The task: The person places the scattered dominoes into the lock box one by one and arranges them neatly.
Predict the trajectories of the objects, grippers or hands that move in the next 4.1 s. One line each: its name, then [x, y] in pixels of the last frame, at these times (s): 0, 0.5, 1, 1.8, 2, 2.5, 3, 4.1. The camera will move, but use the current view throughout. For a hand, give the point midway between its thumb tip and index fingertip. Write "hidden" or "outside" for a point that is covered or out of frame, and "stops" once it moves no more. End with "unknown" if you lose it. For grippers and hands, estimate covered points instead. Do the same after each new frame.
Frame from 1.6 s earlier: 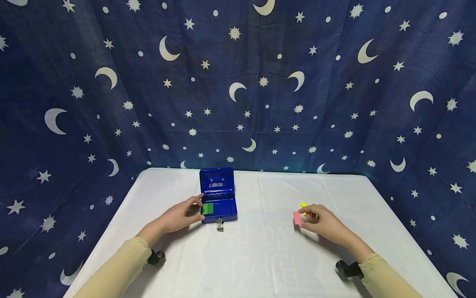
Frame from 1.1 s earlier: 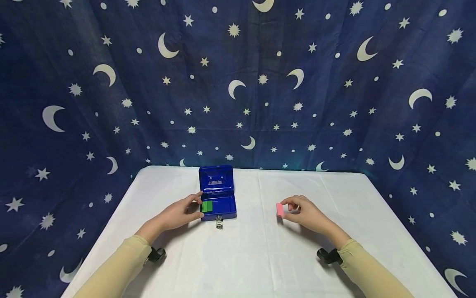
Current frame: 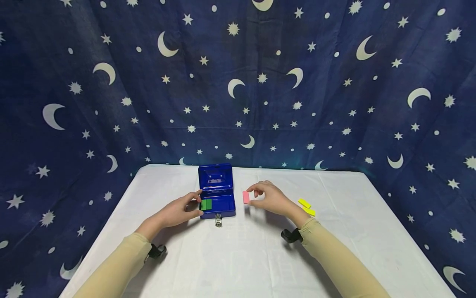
pink domino: [246, 197] [233, 197] [224, 197] [216, 200] [215, 201] stops
right hand: [250, 199] [237, 199] [227, 199] [218, 202] [218, 202] stops

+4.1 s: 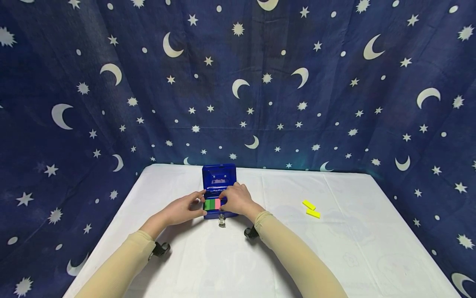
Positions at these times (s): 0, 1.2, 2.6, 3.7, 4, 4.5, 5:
right hand: [220, 206] [238, 194] [306, 201] [319, 222] [316, 220] stops

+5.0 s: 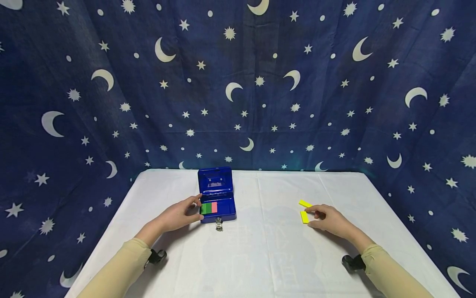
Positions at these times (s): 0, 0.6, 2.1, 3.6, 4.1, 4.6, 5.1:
yellow domino: [304, 217] [304, 216] [285, 207] [232, 207] [223, 209] [221, 205] [220, 205]
right hand: [309, 219] [309, 219] [290, 209] [236, 209] [226, 211] [224, 207] [223, 206]

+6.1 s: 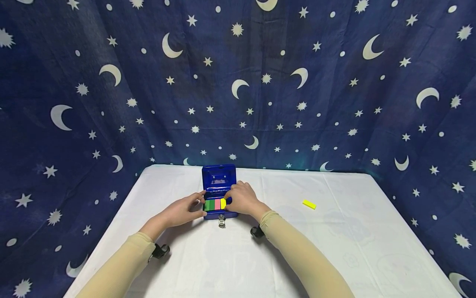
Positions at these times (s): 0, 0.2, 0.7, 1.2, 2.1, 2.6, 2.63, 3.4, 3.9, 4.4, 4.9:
right hand: [226, 205] [227, 204] [226, 205] [225, 205] [233, 199] [248, 196] [250, 196] [289, 201] [307, 205] [317, 208] [318, 210]

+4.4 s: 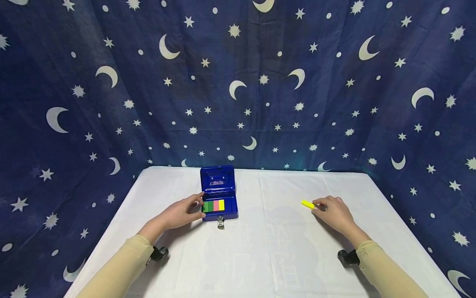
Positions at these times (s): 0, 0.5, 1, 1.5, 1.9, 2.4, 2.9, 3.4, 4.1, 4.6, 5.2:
yellow domino: [307, 204] [307, 205] [304, 206] [304, 206] [303, 205] [303, 206] [303, 206] [303, 206] [303, 208] [292, 203] [283, 198]
right hand: [315, 208] [316, 210] [311, 209] [308, 206] [307, 207] [307, 208] [307, 208] [307, 208] [306, 209] [295, 205] [287, 201]

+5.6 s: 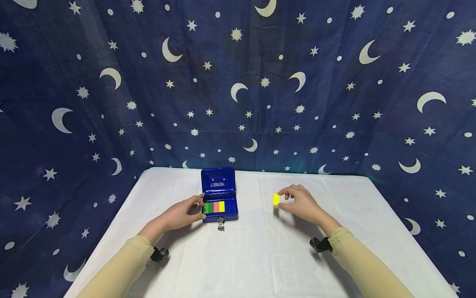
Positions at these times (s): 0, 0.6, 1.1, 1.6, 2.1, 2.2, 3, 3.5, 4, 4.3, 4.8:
yellow domino: [276, 199] [264, 198] [257, 198] [249, 199] [242, 199] [241, 199] [232, 199] [230, 200] [227, 202] stops
right hand: [280, 201] [268, 200] [260, 200] [252, 200] [245, 201] [244, 201] [235, 201] [233, 202] [230, 204] stops

